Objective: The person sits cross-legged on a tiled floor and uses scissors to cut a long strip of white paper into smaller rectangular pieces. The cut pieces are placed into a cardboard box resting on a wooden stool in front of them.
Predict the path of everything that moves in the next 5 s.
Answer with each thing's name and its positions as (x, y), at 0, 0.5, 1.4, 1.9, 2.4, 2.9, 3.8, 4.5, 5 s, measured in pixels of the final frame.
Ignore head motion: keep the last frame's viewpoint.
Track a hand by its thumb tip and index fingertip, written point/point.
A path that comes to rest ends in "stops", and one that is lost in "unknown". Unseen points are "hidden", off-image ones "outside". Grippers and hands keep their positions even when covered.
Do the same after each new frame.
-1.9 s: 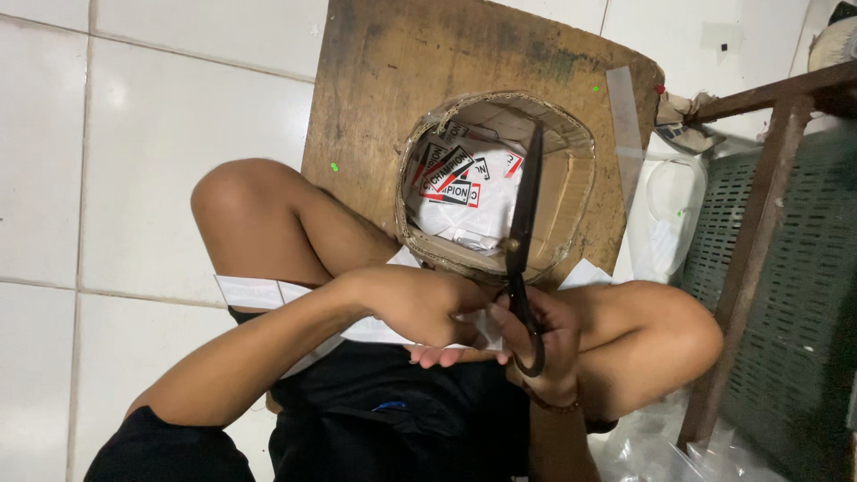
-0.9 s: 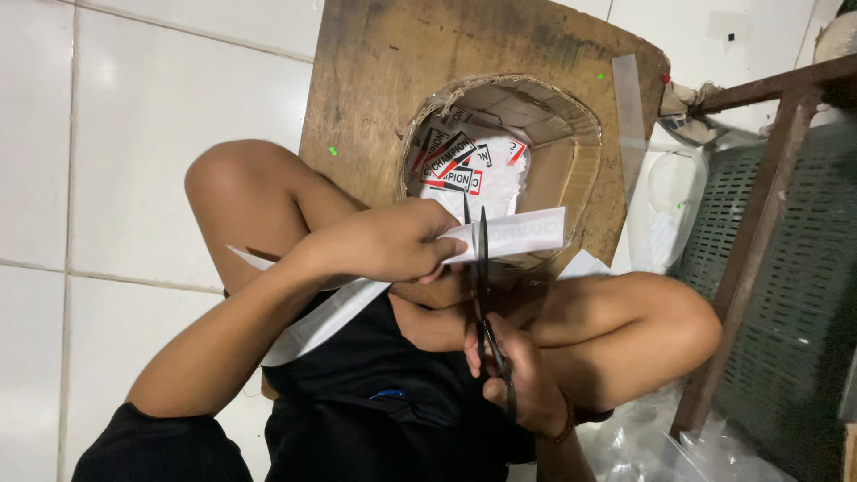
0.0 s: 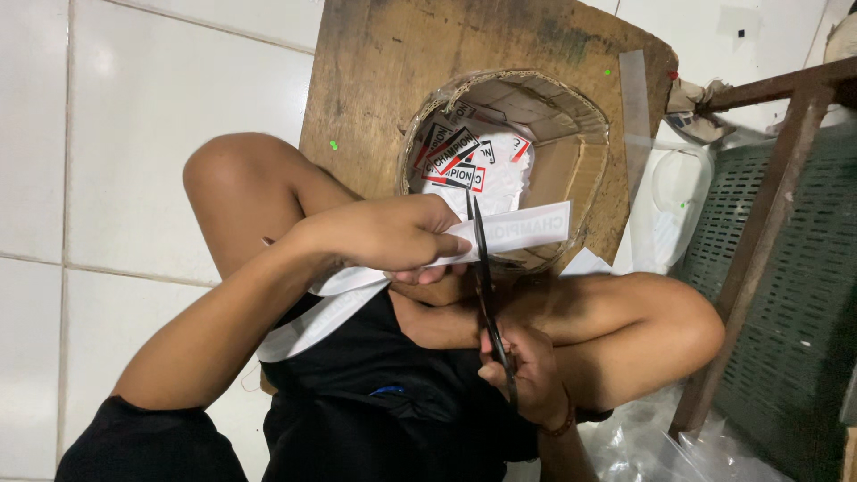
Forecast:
black metal scissors: (486, 295) (504, 288) (519, 299) (491, 299) stops
long white paper label strip: (449, 245) (389, 281) (432, 229) (448, 245) stops
left hand: (466, 258)/(444, 285) (476, 273)/(454, 305) (453, 233)/(427, 253) (470, 251)/(458, 278) stops
right hand: (486, 378)/(487, 363) (487, 353)/(494, 356) (527, 386)/(489, 349) (484, 376)/(480, 366) (483, 370)/(471, 354) (477, 367)/(466, 348) (494, 378)/(475, 361) (485, 382)/(473, 361) (482, 371)/(479, 360)

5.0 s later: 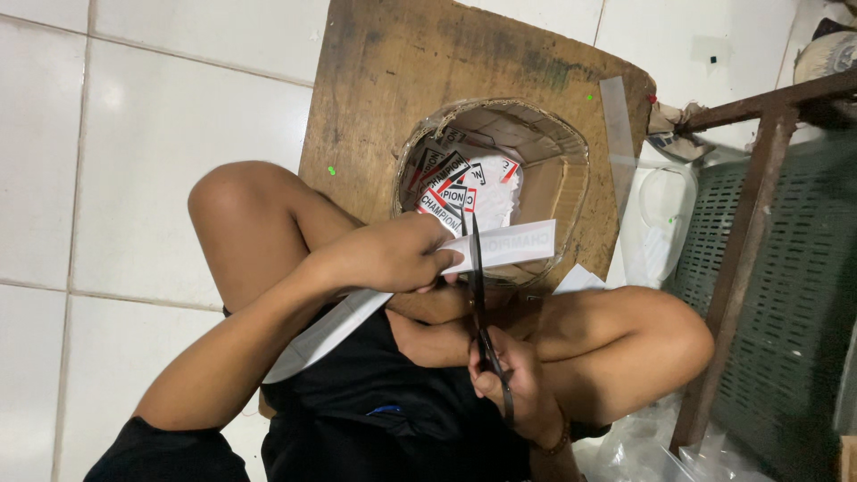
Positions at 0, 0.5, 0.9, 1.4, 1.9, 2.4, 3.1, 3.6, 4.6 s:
black metal scissors: (479, 311) (483, 307) (494, 296) (592, 246) (483, 314) (473, 308) (477, 304) (481, 304) (564, 176)
long white paper label strip: (442, 257) (443, 258) (377, 295) (434, 301) (424, 246) (435, 255) (440, 252) (378, 291) (375, 295)
left hand: (459, 265)/(448, 291) (467, 254)/(443, 293) (471, 268)/(433, 305) (448, 312)/(429, 336) (447, 251)/(431, 275) (456, 265)/(441, 272) (460, 263)/(440, 276) (463, 259)/(427, 287) (376, 327)/(365, 291)
right hand: (478, 383)/(475, 374) (476, 378)/(484, 370) (479, 352)/(497, 379) (547, 300)/(553, 338) (491, 389)/(464, 366) (482, 382)/(461, 367) (472, 375)/(473, 372) (471, 373)/(481, 373) (549, 246)/(579, 231)

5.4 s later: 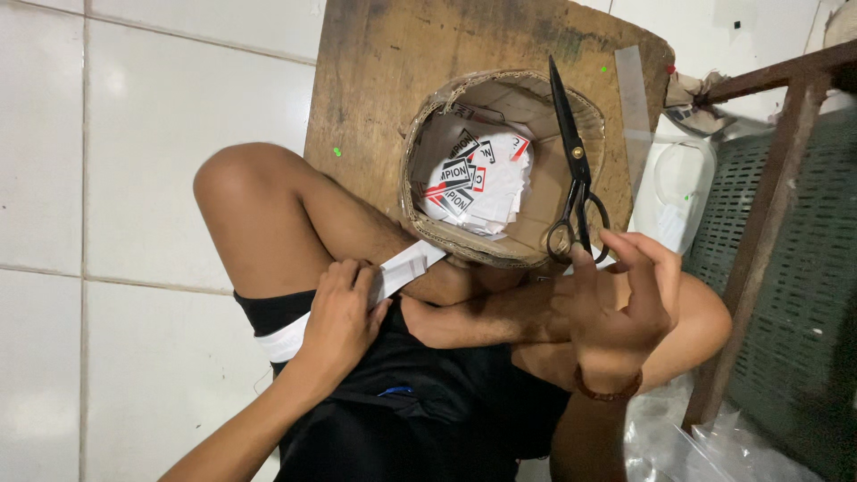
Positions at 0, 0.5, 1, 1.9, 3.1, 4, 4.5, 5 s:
long white paper label strip: (382, 281) (396, 281) (411, 312) (426, 321) (449, 333) (479, 323) (479, 317) (481, 307)
left hand: (388, 310)/(376, 282) (401, 307)/(389, 295) (414, 338)/(400, 329) (420, 350)/(415, 361) (458, 355)/(464, 361) (495, 337)/(483, 384) (486, 328)/(461, 378) (485, 321)/(467, 373)
right hand: (582, 249)/(603, 240) (493, 311)/(494, 309) (436, 313)/(450, 298) (481, 305)/(488, 325) (523, 300)/(522, 318) (548, 282)/(540, 296) (543, 277)/(535, 288) (545, 272)/(550, 272)

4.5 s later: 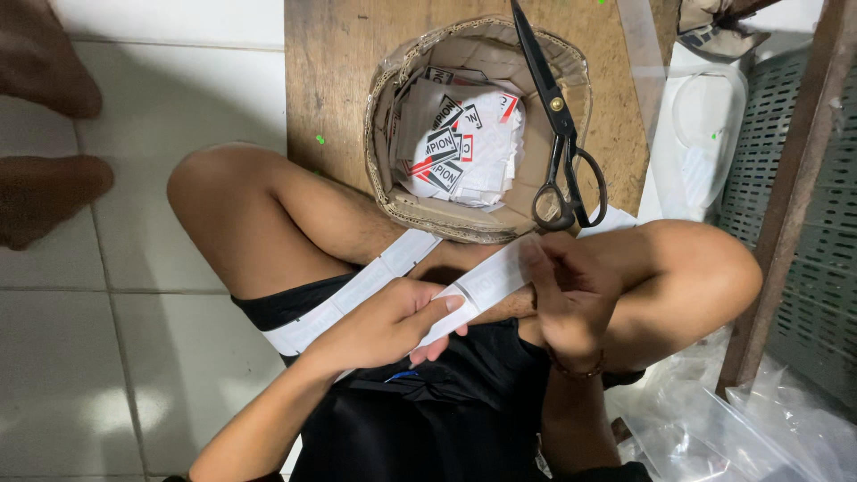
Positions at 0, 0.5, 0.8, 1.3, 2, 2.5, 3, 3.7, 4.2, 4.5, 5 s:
black metal scissors: (558, 110) (558, 110) (558, 110) (559, 117) (505, 268) (479, 247) (481, 245) (494, 255) (587, 194) (663, 173) (501, 296)
long white paper label strip: (462, 297) (463, 287) (458, 275) (439, 186) (438, 201) (431, 208) (432, 207) (372, 251) (479, 290) (453, 266) (446, 221)
left hand: (469, 308)/(446, 363) (463, 303)/(448, 358) (454, 285)/(435, 342) (450, 181)/(438, 238) (461, 190)/(424, 244) (455, 200)/(421, 244) (448, 207)/(416, 249) (442, 214)/(403, 251) (474, 294)/(454, 324) (445, 271)/(408, 301) (454, 223)/(417, 264)
right hand: (531, 247)/(522, 260) (532, 241)/(538, 240) (569, 229)/(572, 224) (554, 218)/(581, 167) (545, 359)/(509, 336) (511, 340)/(490, 325) (507, 329)/(494, 322) (504, 334)/(512, 329) (539, 284)/(532, 268) (569, 255)/(594, 260) (525, 385)/(487, 335)

